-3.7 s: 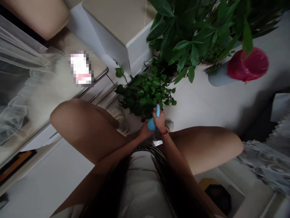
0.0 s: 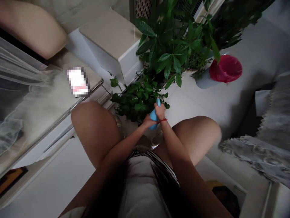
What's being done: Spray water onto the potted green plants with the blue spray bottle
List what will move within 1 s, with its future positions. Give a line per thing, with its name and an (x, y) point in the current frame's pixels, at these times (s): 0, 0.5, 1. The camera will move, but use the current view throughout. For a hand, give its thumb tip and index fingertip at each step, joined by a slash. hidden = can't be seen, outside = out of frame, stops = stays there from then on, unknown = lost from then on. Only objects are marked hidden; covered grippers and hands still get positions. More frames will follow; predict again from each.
right hand: (155, 104)/(153, 106) (155, 101)/(153, 103) (156, 98)/(154, 99)

